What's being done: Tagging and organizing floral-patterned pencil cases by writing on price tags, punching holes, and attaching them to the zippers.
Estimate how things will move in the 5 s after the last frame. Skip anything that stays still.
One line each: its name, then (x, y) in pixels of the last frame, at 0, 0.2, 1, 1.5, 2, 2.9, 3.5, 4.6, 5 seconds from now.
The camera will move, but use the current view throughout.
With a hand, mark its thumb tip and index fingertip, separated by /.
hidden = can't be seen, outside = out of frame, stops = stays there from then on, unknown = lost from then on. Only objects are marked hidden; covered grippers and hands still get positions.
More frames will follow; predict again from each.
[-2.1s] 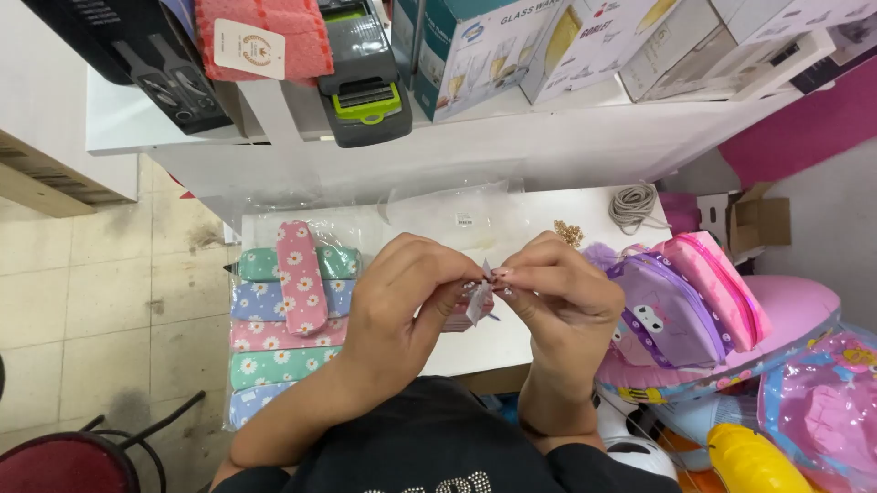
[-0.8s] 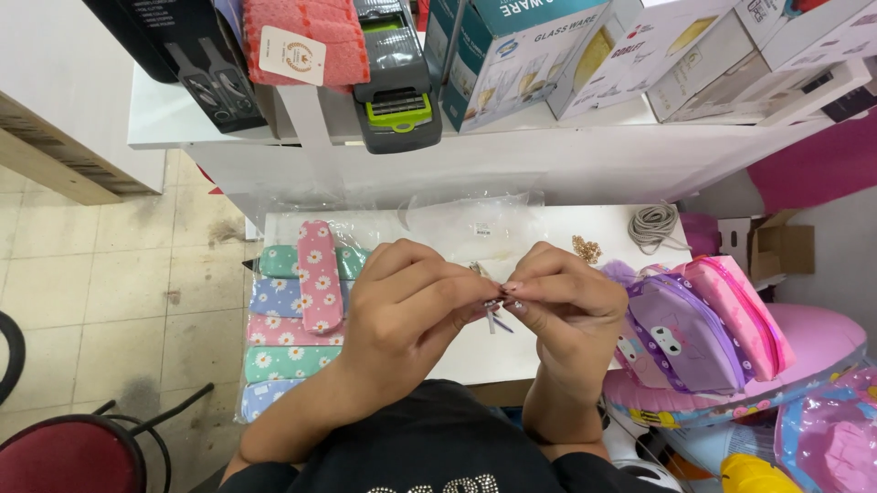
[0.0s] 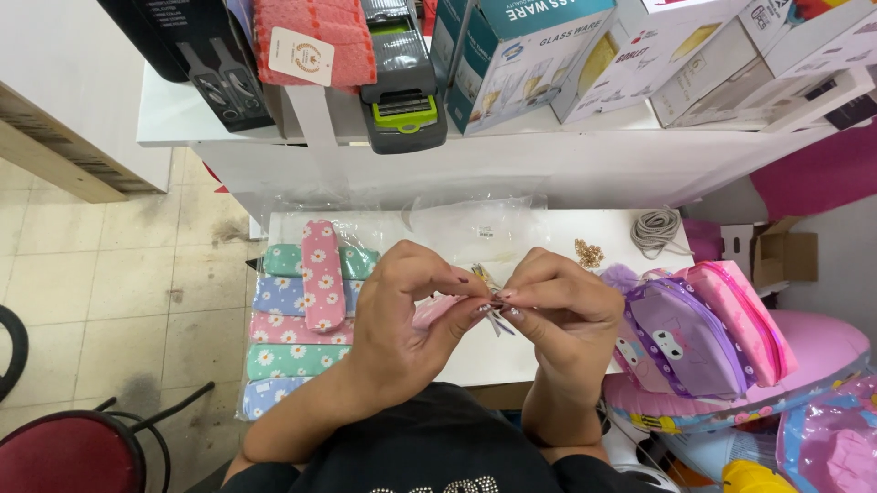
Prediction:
pink daisy pencil case: (434, 312) (435, 315) (440, 326) hidden hidden (470, 311) (560, 290) (525, 257) (498, 255)
small white price tag: (493, 319) (499, 324) (504, 327) (493, 339) (496, 333) (455, 289) (551, 264) hidden hidden
left hand: (484, 299)/(458, 281) (487, 302)/(467, 290) (485, 309)/(455, 310) (482, 324)/(469, 337) (484, 313)/(452, 306) (428, 250)/(406, 228) (504, 275)/(527, 243) (436, 217)/(420, 156) (401, 217)/(403, 167)
right hand: (503, 305)/(508, 299) (497, 307)/(505, 307) (506, 316)/(514, 313) (497, 323)/(508, 326) (501, 313)/(507, 313) (462, 368)/(486, 250) (522, 310)/(563, 251) (584, 294)/(617, 269) (562, 298)/(587, 263)

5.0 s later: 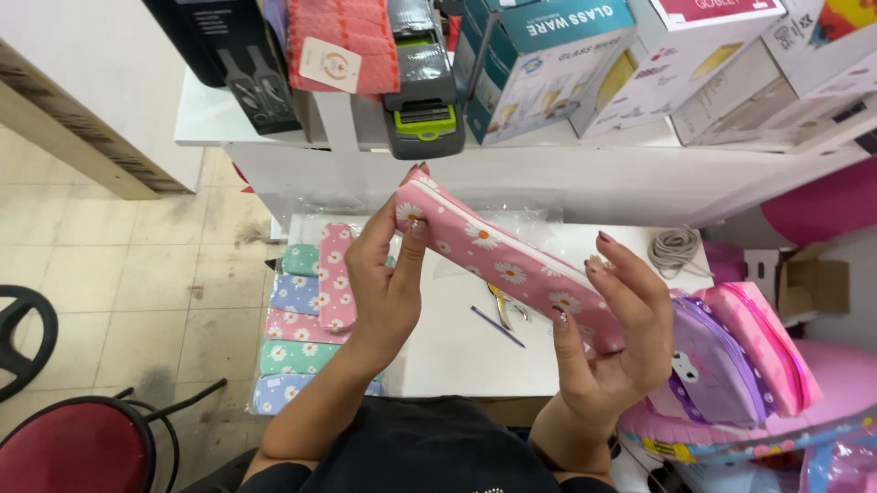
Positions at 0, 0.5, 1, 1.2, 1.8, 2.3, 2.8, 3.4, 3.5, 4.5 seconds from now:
pink daisy pencil case: (507, 260) (491, 265) (573, 297) (619, 313) (681, 338) (664, 360) (625, 358) (615, 361) (617, 362) (621, 356)
left hand: (416, 218)/(421, 172) (379, 223)/(386, 171) (486, 250)/(496, 208) (574, 257)/(574, 203) (670, 276)/(676, 243) (652, 309)/(658, 276) (615, 315)/(620, 297) (607, 322)/(615, 305) (609, 323)/(618, 304) (603, 277)/(608, 272)
right hand: (567, 305)/(594, 273) (565, 294)/(592, 273) (688, 335)/(708, 300) (735, 363)/(751, 342) (764, 395)/(799, 392) (715, 400)/(748, 404) (665, 391)/(685, 393) (643, 389)/(666, 400) (644, 389)/(670, 401) (614, 288)/(624, 276)

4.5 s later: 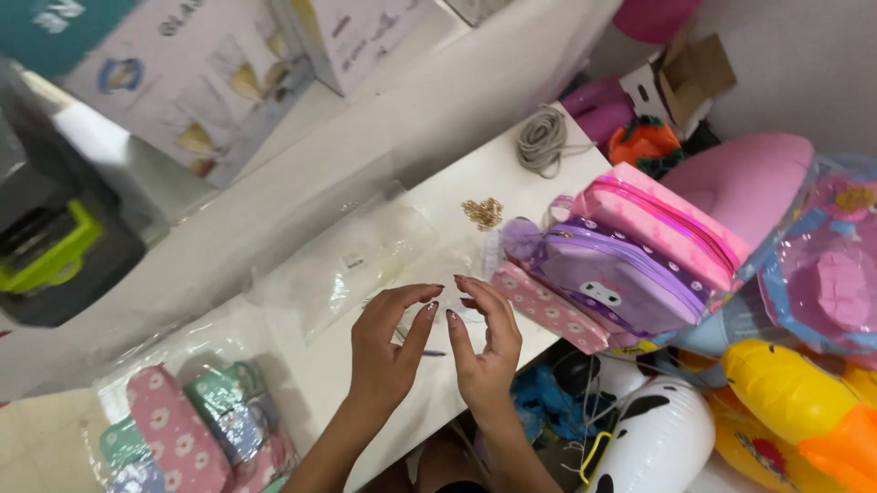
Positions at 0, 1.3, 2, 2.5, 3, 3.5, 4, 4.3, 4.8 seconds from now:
pink daisy pencil case: (178, 431) (178, 431) (169, 432) (173, 432) (209, 422) (293, 392) (345, 374) (352, 373) (323, 362)
left hand: (430, 308)/(438, 290) outside/(101, 465) (125, 466)/(89, 437) (126, 465)/(107, 431) (154, 461)/(133, 418) (256, 417)/(224, 380) (344, 422)/(311, 390) (364, 441)/(332, 409) (337, 418)/(303, 401)
right hand: (453, 312)/(459, 283) outside/(126, 446) (128, 455)/(120, 406) (112, 462)/(112, 410) (139, 468)/(141, 411) (258, 434)/(273, 373) (343, 400)/(339, 364) (362, 411)/(359, 375) (357, 407)/(345, 380)

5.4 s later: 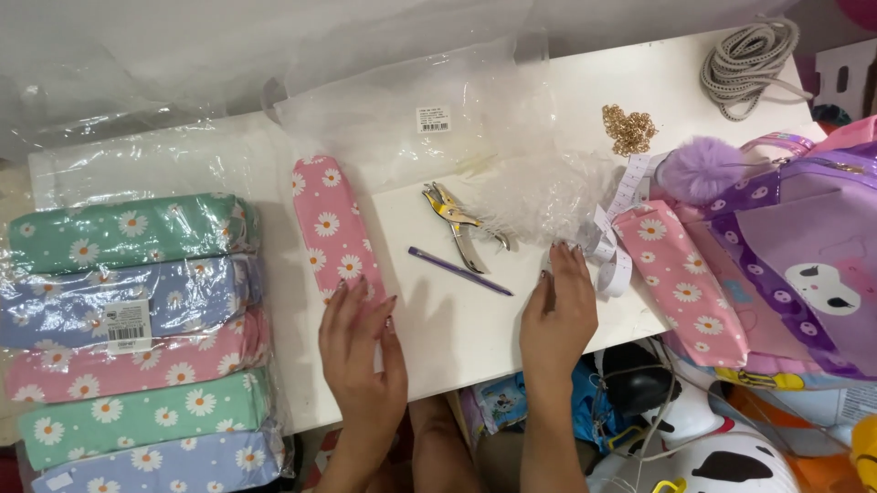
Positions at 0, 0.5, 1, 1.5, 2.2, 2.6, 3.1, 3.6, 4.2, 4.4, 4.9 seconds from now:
small white price tag: (554, 257) (554, 257) (570, 260) (556, 267) (471, 298) (418, 302) (413, 290) (411, 273) stops
purple pen: (460, 271) (460, 271) (460, 271) (460, 271) (460, 271) (460, 271) (441, 265) (448, 269) (423, 290) (434, 312) (457, 299)
left hand: (380, 323)/(390, 301) (536, 312)/(558, 278) (570, 278)/(578, 250) (566, 277)/(558, 249) (453, 301)/(453, 273) (382, 322)/(391, 300) (401, 350)/(389, 311) (411, 341)/(389, 296) (415, 334)/(397, 291) (416, 336)/(401, 291) (421, 335)/(407, 297)
right hand: (552, 279)/(555, 248) (561, 279)/(567, 258) (580, 279)/(596, 255) (590, 282)/(590, 257) (490, 298)/(484, 286) (426, 304)/(423, 287) (438, 283)/(436, 265) (445, 282)/(447, 279) (408, 290)/(388, 279) (414, 294)/(414, 290) (416, 301)/(408, 296)

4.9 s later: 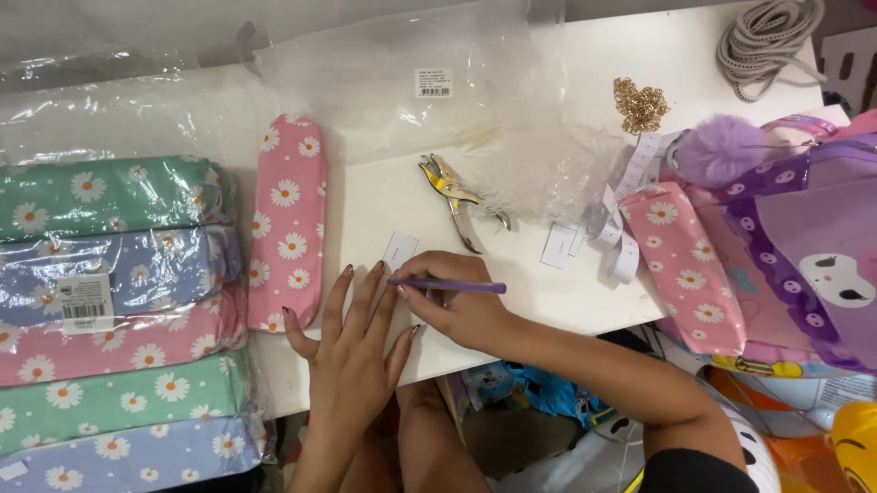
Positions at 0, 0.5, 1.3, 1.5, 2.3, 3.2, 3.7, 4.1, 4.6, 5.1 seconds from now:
purple pen: (447, 285) (450, 272) (463, 245) (469, 258) stops
left hand: (407, 323)/(393, 282) (404, 325)/(389, 278) (395, 321)/(373, 273) stops
right hand: (402, 287)/(393, 281) (407, 285)/(394, 286) (408, 268)/(400, 272) (408, 269)/(400, 270) (403, 267)/(397, 269) (409, 268)/(399, 268) (403, 269)/(400, 273) (402, 267)/(399, 273) stops

